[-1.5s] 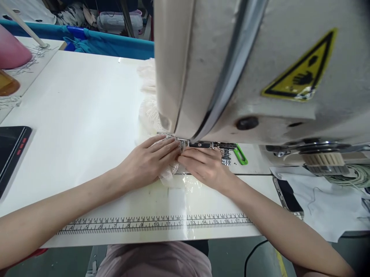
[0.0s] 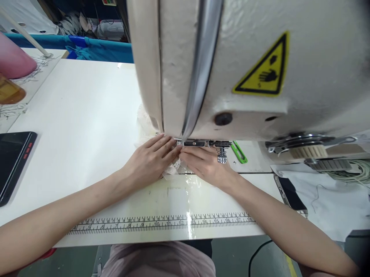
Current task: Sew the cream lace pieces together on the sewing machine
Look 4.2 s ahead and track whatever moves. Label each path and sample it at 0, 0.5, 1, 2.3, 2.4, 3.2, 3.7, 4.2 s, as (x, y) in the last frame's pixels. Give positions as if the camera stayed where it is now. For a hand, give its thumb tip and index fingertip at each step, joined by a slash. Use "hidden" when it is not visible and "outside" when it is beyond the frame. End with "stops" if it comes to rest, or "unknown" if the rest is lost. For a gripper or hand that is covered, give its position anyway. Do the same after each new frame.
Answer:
cream lace piece: (173, 158) (174, 159) (171, 156) (170, 149) (170, 149) (167, 146) (166, 145) (164, 149)
left hand: (166, 156)/(180, 147) (167, 157)/(180, 147) (162, 158)/(177, 150) (165, 158)/(170, 145) (167, 157)/(171, 147) (167, 157)/(174, 154) (162, 153)/(172, 151) (166, 166)/(161, 167)
right hand: (187, 156)/(181, 159) (188, 153)/(183, 153) (188, 155)/(178, 154) (188, 154)/(179, 152) (189, 154)/(179, 151) (189, 152)/(181, 147) (186, 154)/(180, 154) (182, 163)/(177, 164)

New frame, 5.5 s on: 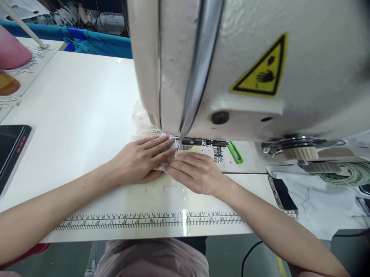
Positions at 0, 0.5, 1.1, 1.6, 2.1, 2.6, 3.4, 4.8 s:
cream lace piece: (165, 152) (167, 152) (170, 151) (170, 150) (168, 146) (167, 142) (159, 134) (156, 132)
left hand: (166, 168)/(175, 150) (167, 165)/(176, 148) (169, 163)/(178, 148) (170, 161)/(179, 145) (167, 154)/(168, 152) (164, 151)/(167, 148) (167, 154)/(174, 145) (168, 151)/(172, 142)
right hand: (174, 168)/(172, 170) (178, 164)/(173, 167) (186, 160)/(177, 161) (186, 158)/(178, 156) (184, 156)/(174, 159) (185, 154)/(173, 155) (183, 146)/(180, 149) (178, 160)/(175, 146)

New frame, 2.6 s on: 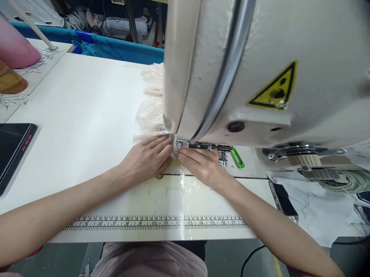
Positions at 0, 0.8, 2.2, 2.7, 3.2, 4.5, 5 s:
cream lace piece: (171, 145) (163, 136) (161, 135) (160, 133) (159, 133) (154, 133) (158, 123)
left hand: (169, 154)/(171, 151) (171, 157)/(178, 148) (172, 154)/(176, 145) (173, 154)/(176, 143) (172, 154)/(175, 142) (169, 151)/(180, 144) (165, 141)/(173, 134)
right hand: (188, 157)/(177, 158) (187, 149)/(183, 152) (181, 163)/(178, 149) (180, 161)/(179, 147) (191, 154)/(184, 147) (192, 143)/(189, 137) (210, 141)/(209, 133)

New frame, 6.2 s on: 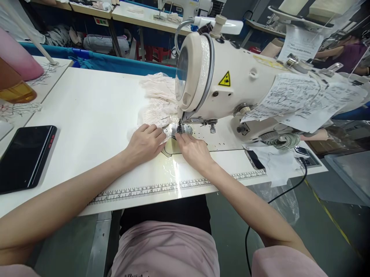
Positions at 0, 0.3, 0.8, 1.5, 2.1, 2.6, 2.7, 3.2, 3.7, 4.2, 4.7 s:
green and black thread snips: (180, 132) (178, 134) (178, 135) (140, 162) (129, 170) (127, 170) (127, 170) (130, 166) (132, 166) (132, 167) (156, 151)
cream lace piece: (151, 129) (152, 129) (155, 127) (102, 191) (94, 209) (94, 209) (95, 208) (86, 209) (86, 211) (84, 213) (73, 226)
cream lace piece: (157, 114) (157, 114) (157, 114) (157, 114) (157, 114) (157, 114) (157, 114) (157, 114) (157, 114) (157, 114) (132, 152)
left hand: (164, 140)/(162, 140) (164, 140)/(162, 141) (163, 140)/(162, 139) (28, 212)/(74, 173) (5, 253)/(60, 200) (7, 249)/(59, 198) (9, 245)/(57, 197) (19, 234)/(50, 194) (20, 232)/(44, 196) (18, 235)/(38, 199) (3, 249)/(22, 215)
right hand: (186, 142)/(178, 135) (184, 142)/(177, 135) (184, 142)/(179, 133) (107, 187)/(114, 171) (87, 198)/(106, 190) (82, 198)/(104, 190) (83, 197)/(104, 190) (93, 190)/(99, 182) (96, 192)/(97, 180) (101, 189)/(99, 180) (150, 160)/(136, 154)

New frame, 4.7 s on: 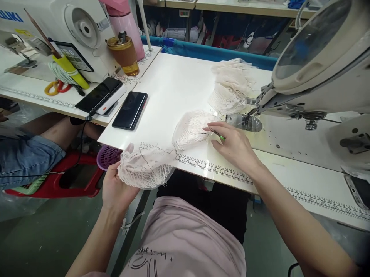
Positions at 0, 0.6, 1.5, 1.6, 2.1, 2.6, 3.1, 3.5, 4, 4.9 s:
green and black thread snips: (219, 135) (220, 139) (213, 148) (212, 148) (209, 144) (207, 149) (206, 157) (200, 151) (205, 158) (214, 157)
cream lace piece: (146, 166) (172, 163) (169, 164) (169, 164) (170, 162) (191, 170) (186, 166) (188, 179) (182, 177) (177, 174)
cream lace piece: (194, 129) (192, 130) (190, 131) (189, 131) (187, 132) (203, 129) stops
left hand: (121, 158)/(127, 144) (118, 171)/(104, 160) (184, 187)/(196, 188) (185, 185)/(196, 185) (188, 182)/(198, 177) (192, 177)/(188, 159) (175, 169)/(183, 157) (180, 172)/(183, 173) (172, 166)/(169, 182) (160, 164)/(161, 177)
right hand: (215, 139)/(204, 129) (213, 136)/(206, 135) (209, 146)/(199, 144) (208, 146)/(198, 143) (203, 145)/(196, 144) (192, 152)/(188, 154) (187, 156)/(184, 153) (184, 152)/(182, 153) (189, 159)/(186, 157) (197, 161)/(193, 154)

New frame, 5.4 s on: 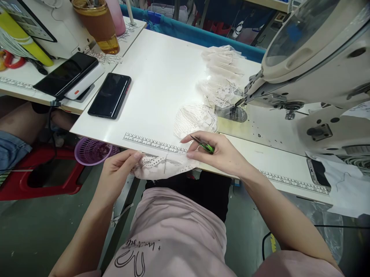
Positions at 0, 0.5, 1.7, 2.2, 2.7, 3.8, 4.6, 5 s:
green and black thread snips: (204, 145) (205, 144) (216, 106) (214, 177) (217, 173) (209, 178) (205, 177) (205, 177)
cream lace piece: (163, 166) (162, 165) (193, 144) stops
cream lace piece: hidden hidden (178, 188) (187, 188) (191, 183) (188, 183) (187, 187) (187, 187)
left hand: (140, 154)/(143, 157) (136, 153)/(142, 155) (181, 190)/(177, 188) (197, 184)/(187, 181) (187, 172)/(183, 182) (189, 177)/(187, 185) (185, 184)/(182, 188) (185, 185)/(183, 189)
right hand: (187, 154)/(181, 143) (190, 150)/(183, 145) (205, 110)/(200, 106) (197, 182)/(194, 171) (200, 177)/(199, 172) (191, 186)/(189, 168) (188, 183)/(186, 167) (189, 183)/(186, 167)

